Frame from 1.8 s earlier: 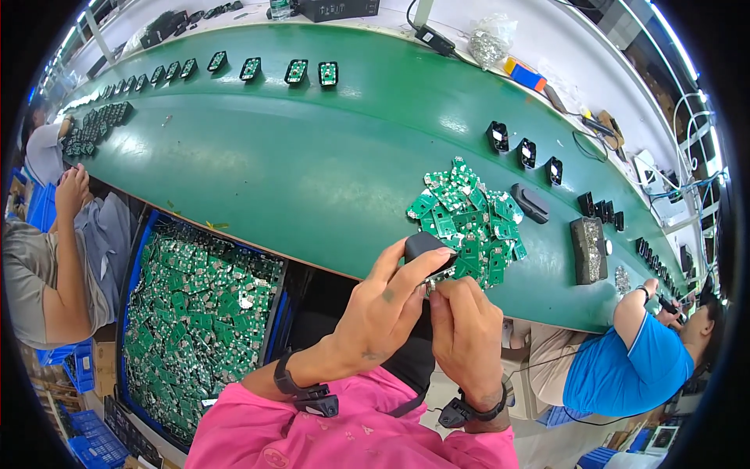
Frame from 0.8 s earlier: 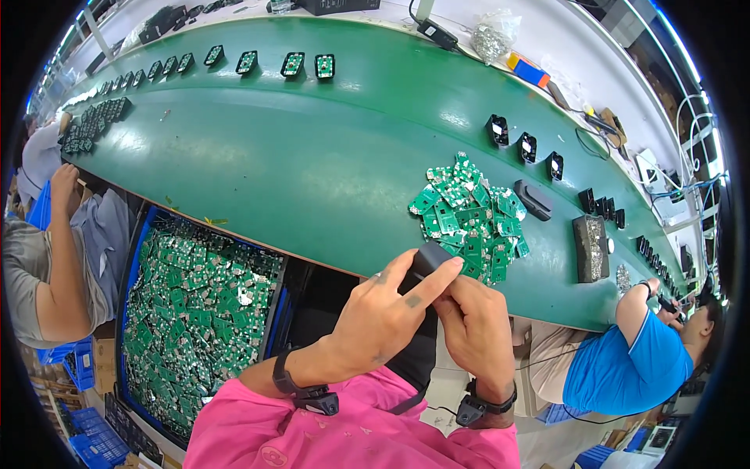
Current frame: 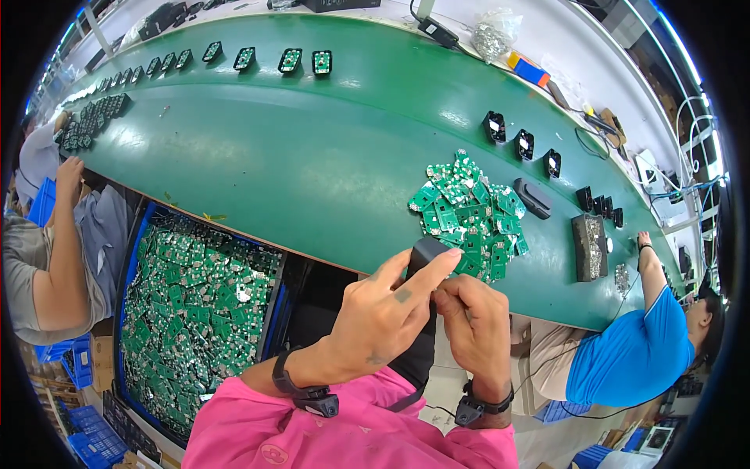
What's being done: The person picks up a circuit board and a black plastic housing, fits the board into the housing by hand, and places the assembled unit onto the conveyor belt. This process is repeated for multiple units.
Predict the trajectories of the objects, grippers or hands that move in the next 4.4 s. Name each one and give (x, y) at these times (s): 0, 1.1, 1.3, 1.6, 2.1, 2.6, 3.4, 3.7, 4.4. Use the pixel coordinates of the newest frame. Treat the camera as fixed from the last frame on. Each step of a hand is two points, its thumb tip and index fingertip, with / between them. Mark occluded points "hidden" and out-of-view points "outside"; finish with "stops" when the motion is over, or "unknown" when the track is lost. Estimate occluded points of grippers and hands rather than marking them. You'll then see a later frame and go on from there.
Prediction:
black plastic housing: (428, 254) (406, 291) (405, 275) (399, 283) (422, 295) (417, 302) (412, 295) (405, 266) (367, 131)
green circuit board: hidden (397, 325) (417, 304) (434, 301) (412, 319) (415, 308) (412, 293) (405, 267) (367, 131)
left hand: (415, 293)/(448, 252) (411, 294)/(431, 265) (413, 281)/(420, 263) (414, 287)/(416, 253) (419, 305)/(423, 260) (393, 313)/(414, 264) (400, 288)/(406, 263) (395, 254)/(404, 245) (363, 123)/(365, 119)
right hand: (440, 294)/(439, 294) (420, 324)/(425, 332) (428, 305)/(425, 307) (444, 296)/(438, 315) (422, 320)/(428, 321) (421, 298)/(428, 310) (415, 288)/(419, 263) (419, 256)/(416, 234) (390, 270)/(394, 260)

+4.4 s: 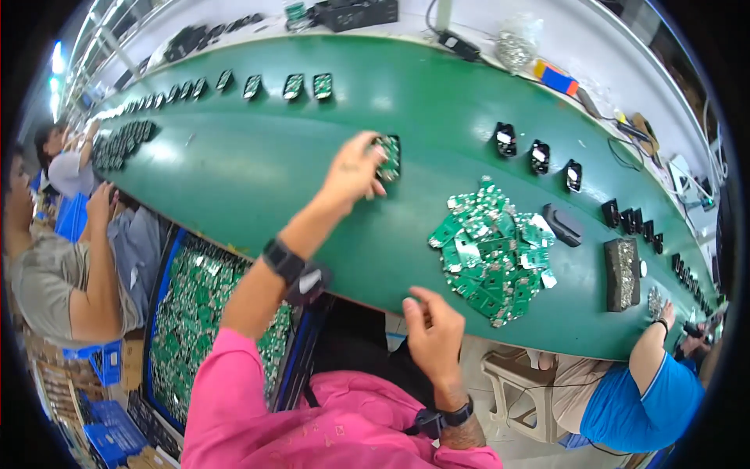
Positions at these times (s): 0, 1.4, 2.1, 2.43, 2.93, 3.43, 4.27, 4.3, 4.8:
black plastic housing: (387, 158) (350, 92) stops
green circuit board: (387, 158) (350, 91) stops
black plastic housing: (505, 140) (459, 230) (451, 295) (443, 296) (443, 302) (441, 302) (433, 301) (432, 301) (438, 304)
green circuit board: hidden hidden (486, 296) (483, 308) (461, 308) (431, 311) (437, 317) (436, 317) (443, 322)
left hand: (383, 149)/(386, 143) (449, 265)/(453, 207) (451, 309)/(453, 263) (444, 310)/(445, 262) (442, 321)/(446, 269) (438, 319)/(444, 277) (430, 324)/(437, 282) (431, 325)/(438, 282) (434, 329)/(451, 288)
right hand: (410, 302)/(415, 292) (533, 228)/(537, 226) (507, 303)/(502, 300) (505, 313)/(498, 311) (486, 311)/(480, 312) (456, 316)/(459, 301) (446, 329)/(450, 325) (446, 330)/(451, 326) (455, 337)/(454, 334)

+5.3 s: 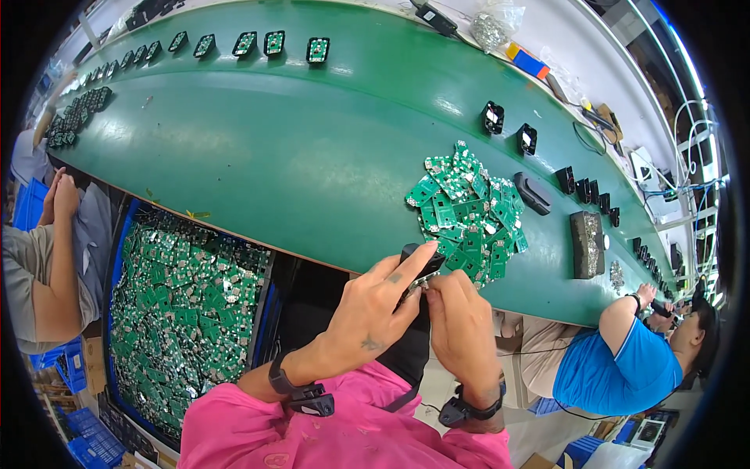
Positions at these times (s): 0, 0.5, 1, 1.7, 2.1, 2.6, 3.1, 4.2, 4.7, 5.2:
black plastic housing: (422, 259) (425, 262) (413, 264) (402, 264) (418, 273) (408, 275) (409, 278) (433, 290) (352, 52) (339, 50)
green circuit board: (423, 281) (426, 283) (420, 285) (413, 288) (427, 294) (408, 287) (417, 299) (432, 290) (352, 51) (339, 49)
left hand: (415, 291)/(432, 240) (416, 295)/(434, 244) (408, 294)/(421, 254) (397, 261)/(404, 242) (413, 287)/(419, 254) (422, 299)/(415, 252) (415, 301)/(411, 255) (421, 286)/(427, 262) (347, 47)/(345, 41) (429, 97)/(434, 51)
right hand: (432, 293)/(434, 289) (434, 299)/(434, 293) (418, 300)/(421, 295) (425, 298)/(425, 292) (443, 289)/(432, 301) (421, 305)/(428, 298) (429, 314)/(433, 315) (439, 286)/(450, 256) (367, 261)/(373, 254) (363, 268)/(369, 264)

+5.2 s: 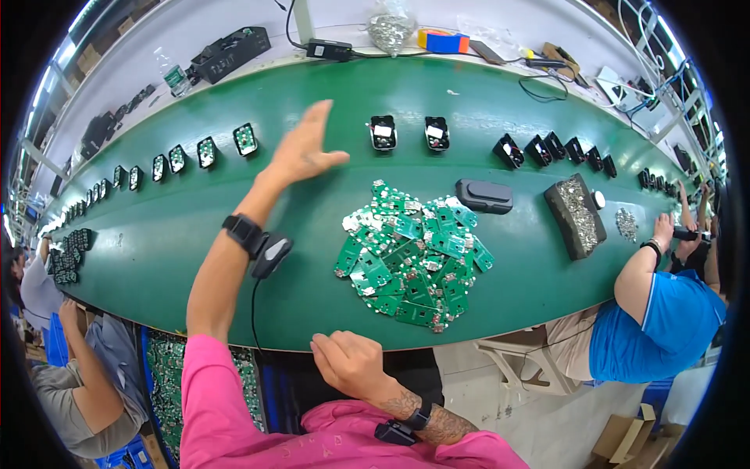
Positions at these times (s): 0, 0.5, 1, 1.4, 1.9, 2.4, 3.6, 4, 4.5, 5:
black plastic housing: (382, 132) (366, 154) (363, 283) (363, 304) (387, 312) (392, 314) (383, 320) (379, 315) (373, 332) (383, 353)
green circuit board: hidden hidden (469, 255) (389, 316) (383, 335) (376, 338) (397, 339) (390, 330) (401, 341) (398, 357)
left hand: (337, 147)/(320, 99) (372, 180)/(358, 134) (376, 307)/(358, 246) (379, 328)/(364, 267) (398, 351)/(393, 284) (393, 336)/(391, 285) (384, 347)/(388, 299) (391, 341)/(384, 290) (366, 332)/(383, 302) (393, 362)/(396, 321)
right hand: (318, 347)/(321, 343) (449, 267)/(458, 241) (483, 258)/(479, 251) (412, 304)/(412, 299) (406, 313)/(413, 305) (392, 335)/(392, 329) (408, 346)/(409, 344) (421, 325)/(423, 323) (424, 336)/(426, 332) (407, 334)/(417, 341)

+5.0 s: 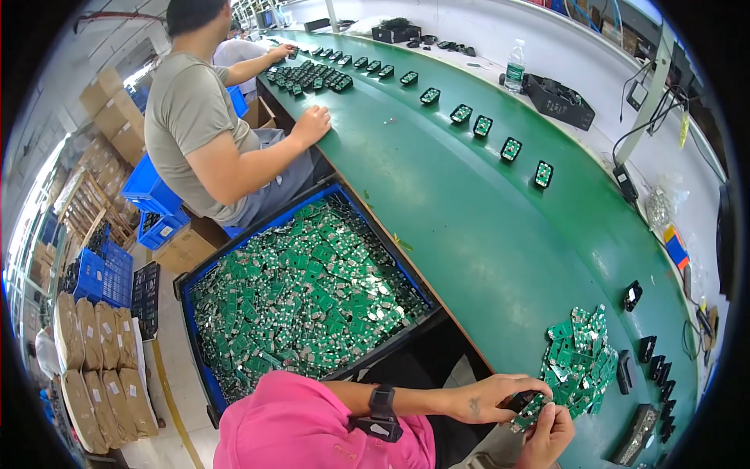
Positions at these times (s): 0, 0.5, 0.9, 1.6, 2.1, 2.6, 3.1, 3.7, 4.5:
black plastic housing: (524, 402) (528, 400) (520, 381) (519, 389) (524, 389) (568, 219) (555, 186) stops
green circuit board: (531, 413) (532, 406) (521, 379) (519, 389) (525, 387) (568, 219) (556, 185) stops
black plastic housing: (632, 295) (632, 295) (632, 295) (632, 295) (632, 295) (632, 295) (632, 295) (617, 280) (575, 348)
left hand: (516, 413)/(549, 391) (518, 404)/(548, 382) (515, 384)/(528, 366) (515, 383)/(526, 370) (518, 384)/(531, 369) (561, 210)/(564, 205) (598, 231)/(612, 206) (602, 300)/(617, 264) (553, 383)/(580, 332)
right hand: (549, 404)/(541, 414) (540, 404)/(533, 409) (519, 388)/(526, 389) (520, 392)/(531, 380) (528, 389)/(541, 369) (498, 357)/(514, 349) (517, 374)/(523, 368) (595, 348)/(608, 341) (571, 394)/(586, 368)

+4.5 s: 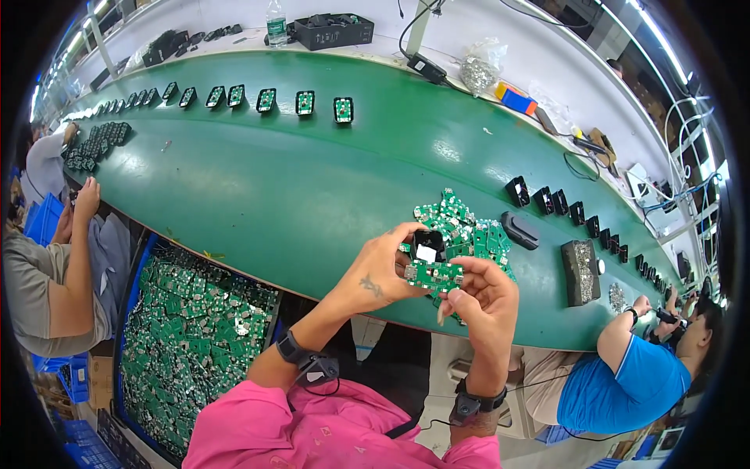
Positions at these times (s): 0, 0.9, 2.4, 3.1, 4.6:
black plastic housing: (427, 249) (435, 270) (426, 281) (425, 275) (411, 291)
green circuit board: (435, 276) (419, 283) (418, 289) (426, 293) (417, 310)
left hand: (431, 290)/(428, 228) (426, 297)/(439, 257) (418, 300)/(427, 264) (414, 305)/(424, 262) (411, 326)/(407, 277)
right hand: (454, 293)/(454, 260) (434, 288)/(437, 277) (431, 288)/(434, 281) (439, 302)/(440, 301) (422, 320)/(422, 326)

